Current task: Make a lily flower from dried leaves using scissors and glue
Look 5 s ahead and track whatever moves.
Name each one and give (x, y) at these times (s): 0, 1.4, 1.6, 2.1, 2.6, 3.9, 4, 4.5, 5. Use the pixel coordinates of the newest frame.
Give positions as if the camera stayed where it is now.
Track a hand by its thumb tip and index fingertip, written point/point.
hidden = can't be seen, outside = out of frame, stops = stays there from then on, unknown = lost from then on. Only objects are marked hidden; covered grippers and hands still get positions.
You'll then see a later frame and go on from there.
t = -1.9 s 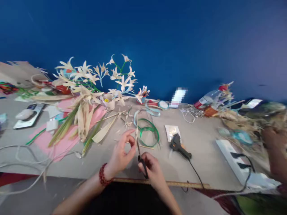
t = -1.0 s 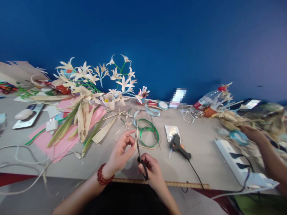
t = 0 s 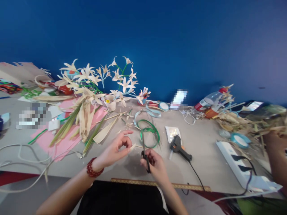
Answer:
black-handled scissors: (145, 154) (140, 158) stops
left hand: (131, 147)/(134, 133) (135, 141)/(134, 144) (135, 141)/(133, 144) (135, 141)/(133, 146) (135, 142)/(134, 146) (134, 143)/(133, 150) stops
right hand: (139, 159)/(145, 159) (139, 166)/(142, 163) (139, 165)/(142, 164) (140, 166)/(143, 165) (138, 165)/(144, 166) stops

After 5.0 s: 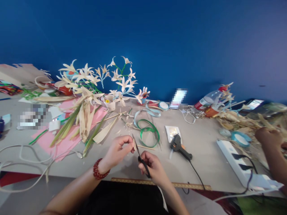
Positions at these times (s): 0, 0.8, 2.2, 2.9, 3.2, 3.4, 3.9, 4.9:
black-handled scissors: (140, 158) (150, 144) (141, 157) (142, 158) (143, 159) (143, 159) (143, 159) (143, 148)
small dried leaf petal: (134, 144) (138, 152) (135, 144) (135, 145) (136, 146) (136, 146) (136, 145) (136, 149)
left hand: (134, 143)/(133, 151) (137, 154)/(135, 160) (133, 142)/(133, 147) (135, 143)/(133, 146) (136, 144)/(134, 147) (137, 144)/(134, 148) (137, 144)/(134, 146) (136, 146)/(134, 150)
right hand: (137, 164)/(143, 164) (141, 152)/(146, 148) (140, 165)/(142, 163) (141, 165)/(144, 163) (141, 167)/(146, 163) (142, 168)/(147, 163) (141, 167)/(147, 163) (136, 155)/(142, 152)

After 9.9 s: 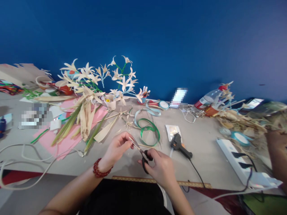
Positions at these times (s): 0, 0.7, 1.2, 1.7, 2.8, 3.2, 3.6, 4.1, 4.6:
black-handled scissors: (142, 153) (143, 154) (146, 155) (139, 159) (135, 158) stops
small dried leaf petal: (132, 141) (133, 141) (135, 144) (133, 142) (139, 148) (128, 136) (133, 140) (129, 137) (130, 138)
thin wooden stick: (147, 147) (147, 147) (147, 147) (147, 147) (147, 147) (147, 147) (147, 147) (147, 147) (134, 140)
left hand: (132, 141)/(132, 143) (133, 141)/(132, 143) (134, 140)/(132, 143) (132, 137)/(134, 143) (138, 148)/(137, 151) (125, 137)/(125, 140) (129, 142)/(128, 145) (125, 139)/(125, 141) (127, 139)/(127, 142)
right hand: (141, 159)/(148, 159) (140, 160)/(149, 160) (144, 158)/(151, 161) (145, 164)/(146, 159) (142, 147)/(141, 151) (139, 144)/(138, 144) (143, 144)/(141, 144) (138, 145)/(139, 145) (141, 143)/(137, 141)

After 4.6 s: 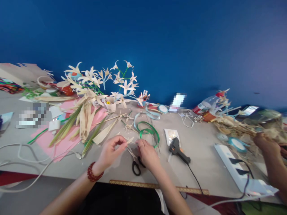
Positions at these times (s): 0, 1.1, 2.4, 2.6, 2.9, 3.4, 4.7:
small dried leaf petal: (130, 141) (136, 145) (130, 146) (134, 147) (136, 148) (138, 149) (133, 142)
thin wooden stick: (135, 143) (131, 142) (151, 154) (141, 145) (135, 149) (137, 150) (153, 147)
left hand: (126, 142)/(126, 145) (131, 147)/(132, 150) (127, 147)/(128, 149) (130, 147)/(130, 148) (130, 151)/(132, 152) (130, 151)/(132, 152) (128, 145)/(129, 148)
right hand: (140, 147)/(137, 145) (134, 146)/(132, 155) (149, 147)/(151, 164) (143, 146)/(142, 158) (134, 150)/(138, 165) (138, 151)/(141, 162) (147, 148)/(147, 154)

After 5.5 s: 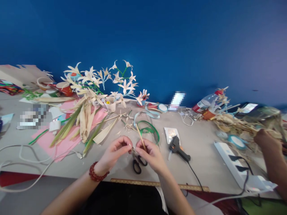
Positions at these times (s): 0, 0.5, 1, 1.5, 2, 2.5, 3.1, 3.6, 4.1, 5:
thin wooden stick: (143, 142) (140, 140) (132, 147) (136, 146) (147, 148) (135, 150) (132, 147) (145, 143) (146, 145) (134, 147)
left hand: (131, 145)/(130, 147) (131, 146)/(132, 150) (132, 150)/(132, 153) (131, 147)/(130, 151) (127, 146)/(127, 148) (131, 150)/(131, 152) (132, 150)/(132, 153) (133, 148)/(132, 150) (134, 145)/(134, 146) (135, 150)/(136, 151)
right hand: (136, 149)/(138, 151) (137, 144)/(136, 150) (134, 147)/(139, 163) (138, 149)/(143, 162) (146, 145)/(149, 163) (138, 149)/(145, 166) (134, 148)/(141, 164) (137, 147)/(139, 150) (138, 146)/(138, 149) (137, 149)/(143, 162)

